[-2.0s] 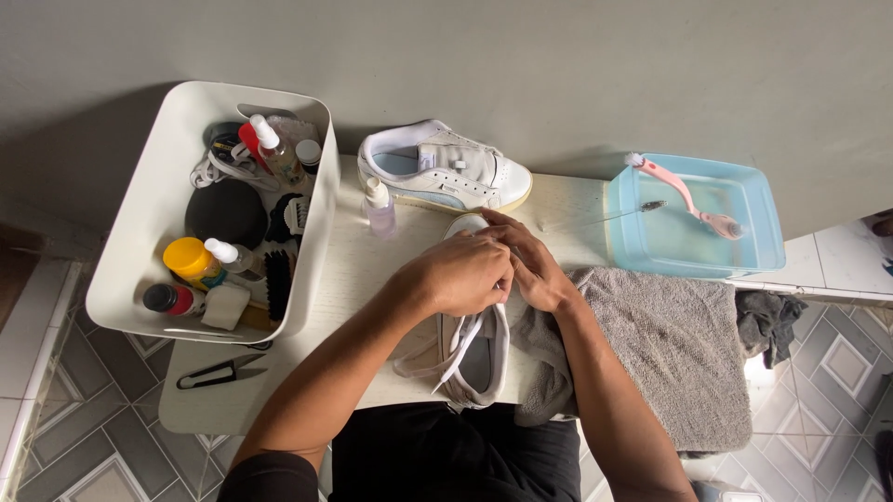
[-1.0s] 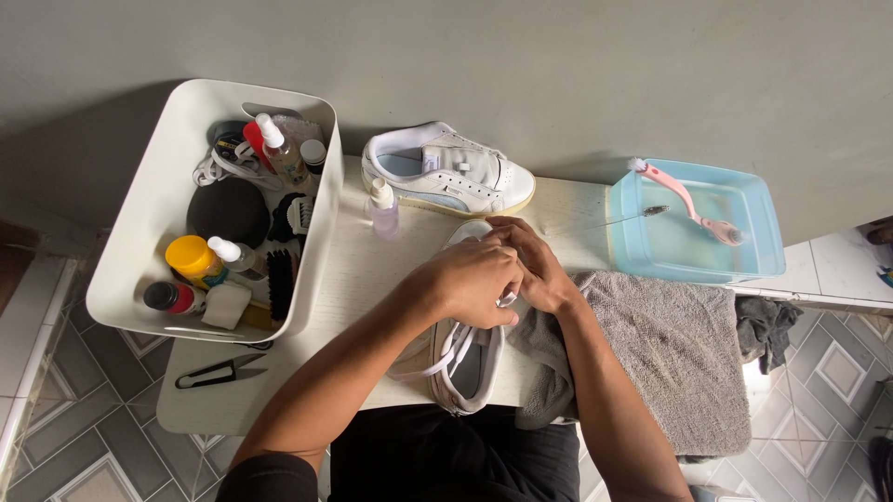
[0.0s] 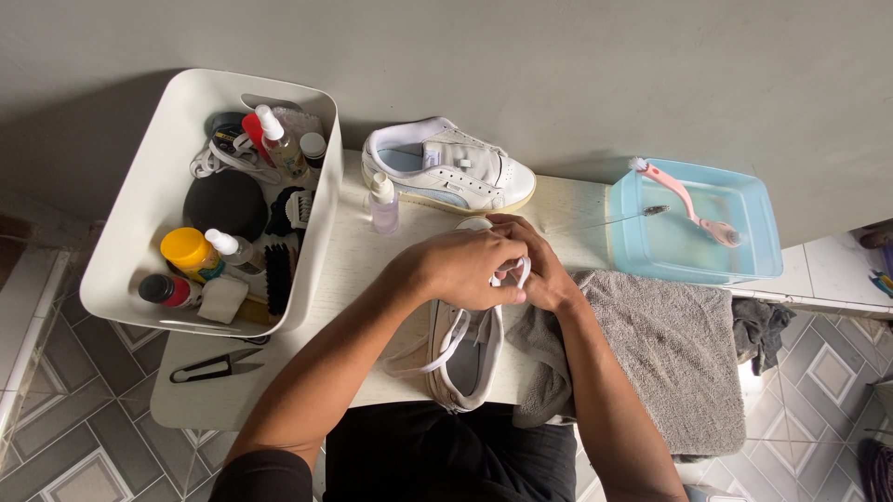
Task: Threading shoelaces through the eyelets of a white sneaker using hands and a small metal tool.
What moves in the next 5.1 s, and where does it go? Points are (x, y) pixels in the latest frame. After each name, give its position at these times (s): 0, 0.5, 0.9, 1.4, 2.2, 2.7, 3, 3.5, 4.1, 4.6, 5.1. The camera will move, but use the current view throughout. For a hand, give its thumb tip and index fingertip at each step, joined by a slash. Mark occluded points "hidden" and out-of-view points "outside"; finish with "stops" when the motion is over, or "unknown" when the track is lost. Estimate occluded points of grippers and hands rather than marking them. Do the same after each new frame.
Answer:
white sneaker with lace: (466, 328) (466, 325) (467, 321) (467, 329) (466, 328) (469, 325) (469, 323) (481, 319) (473, 310) (460, 304) (454, 308)
white shoelace: (502, 282) (497, 285) (480, 290) (473, 305) (476, 305) (478, 292) (479, 286) (483, 287) (479, 271) stops
left hand: (519, 295)/(508, 279) (517, 285)/(489, 279) (511, 256)/(502, 253) (509, 268)/(496, 267) (508, 274)/(491, 282) (509, 262)/(496, 272) (508, 251)/(498, 274) (503, 249)/(494, 269) (485, 292)/(489, 255) (453, 300)/(483, 253) (446, 299)/(485, 240)
right hand: (499, 258)/(490, 245) (499, 255)/(488, 237) (499, 243)/(490, 239) (489, 251)/(481, 253) (500, 242)/(491, 240) (503, 233)/(492, 232) (509, 228)/(495, 231) (500, 238)/(495, 234) (490, 286)/(493, 290) (503, 273)/(514, 300) (597, 255)/(566, 279)

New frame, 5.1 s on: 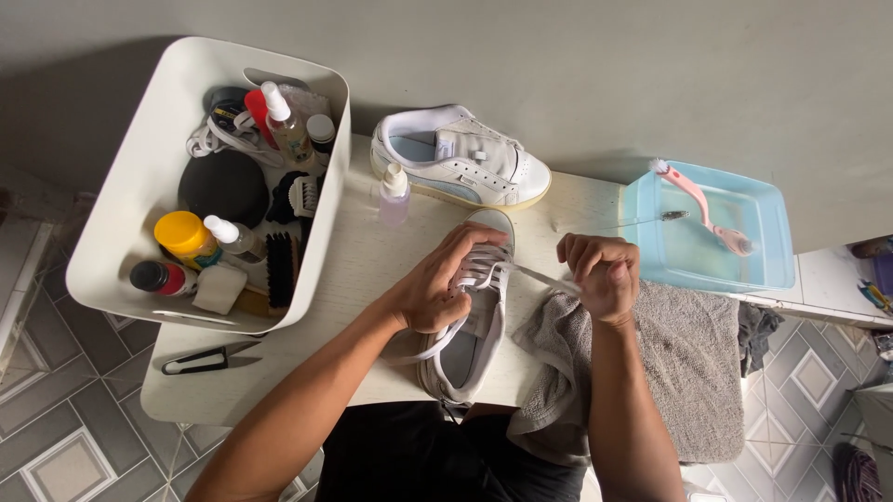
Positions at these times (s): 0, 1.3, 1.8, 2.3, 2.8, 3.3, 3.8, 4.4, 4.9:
white shoelace: (495, 268) (471, 302) (483, 280) (454, 319) (472, 285) (463, 302) (490, 270) (463, 285) (482, 276)
left hand: (460, 303)/(504, 242) (498, 314)/(496, 219) (498, 311)/(492, 206) (491, 322)/(482, 204) (494, 324)/(481, 200) (496, 332)/(488, 206) (494, 332)/(488, 198) (490, 332)/(490, 208) (485, 327)/(492, 215)
right hand: (621, 265)/(583, 286) (475, 285)/(473, 296) (481, 284)/(453, 284) (465, 278)/(457, 290) (472, 289)/(457, 293) (474, 283)/(458, 296) (503, 269)/(461, 251) (458, 274)/(441, 286) (464, 248)/(458, 252)

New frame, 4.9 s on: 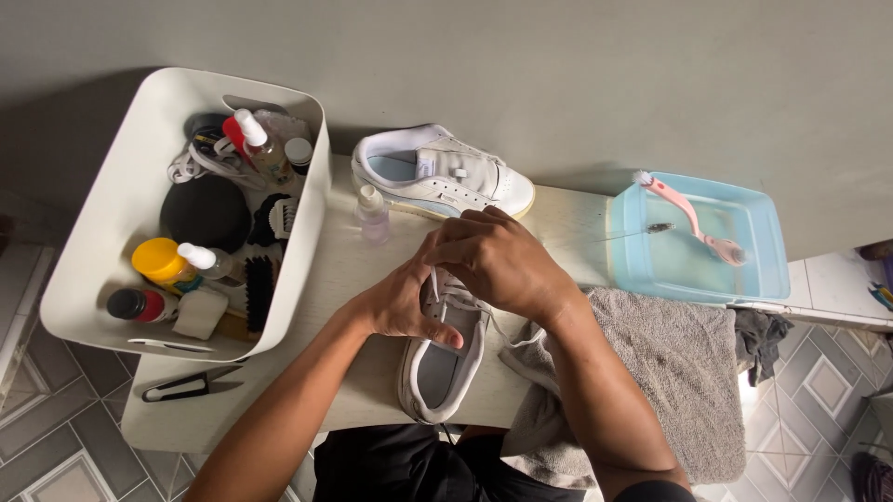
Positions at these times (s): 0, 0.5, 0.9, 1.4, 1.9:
white shoelace: (458, 294) (449, 296) (457, 290) (436, 327) (436, 323)
left hand: (463, 347)/(470, 232) (449, 348)/(466, 274) (459, 339)/(462, 235) (417, 352)/(413, 323) (400, 339)/(412, 317)
right hand: (438, 266)/(433, 271) (435, 263)/(434, 269) (447, 222)/(441, 226) (445, 312)/(444, 326) (452, 292)/(458, 300)

